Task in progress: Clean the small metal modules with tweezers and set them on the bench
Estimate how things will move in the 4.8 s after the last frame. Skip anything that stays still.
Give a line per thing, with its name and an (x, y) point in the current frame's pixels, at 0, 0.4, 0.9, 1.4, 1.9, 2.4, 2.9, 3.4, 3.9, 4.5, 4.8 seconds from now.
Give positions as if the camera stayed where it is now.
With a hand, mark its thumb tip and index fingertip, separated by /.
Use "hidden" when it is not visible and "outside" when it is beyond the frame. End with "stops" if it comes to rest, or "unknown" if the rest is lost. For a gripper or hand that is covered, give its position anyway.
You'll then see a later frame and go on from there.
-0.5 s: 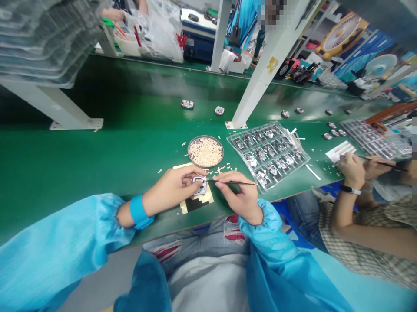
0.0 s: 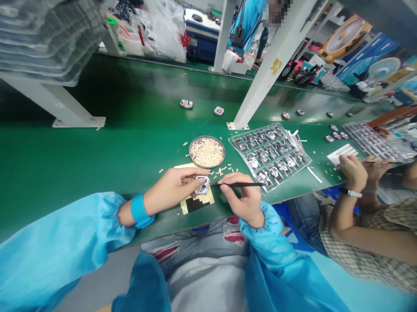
black tweezers: (238, 185) (235, 181) (235, 180) (236, 179) (239, 189) (258, 161) (267, 160) (226, 181) (221, 174) (221, 172) (225, 170)
small silver and purple module: (201, 185) (201, 186) (200, 182) (201, 183) (199, 180) (196, 178) (198, 184) (197, 178) (201, 176) stops
small black and silver insert: (253, 160) (253, 160) (253, 160) (253, 160) (253, 160) (253, 163) (254, 166) (204, 188) (200, 181) (202, 177) (202, 177)
left hand: (207, 181)/(209, 175) (206, 180)/(210, 175) (206, 178)/(208, 172) (206, 181)/(207, 172) (205, 179)/(206, 168) (206, 179)/(204, 172) (208, 181)/(207, 180) (198, 166)/(204, 170) (199, 172)/(205, 168) (204, 184)/(207, 167) (204, 182)/(204, 165)
right hand: (222, 188)/(224, 183) (221, 187)/(223, 183) (229, 184)/(227, 182) (224, 183)/(224, 179) (242, 189)/(237, 191) (252, 163)/(259, 163) (250, 164)/(252, 163) (207, 191)/(210, 192) (206, 181)/(210, 189) (207, 178)/(211, 187) (204, 179)/(213, 174)

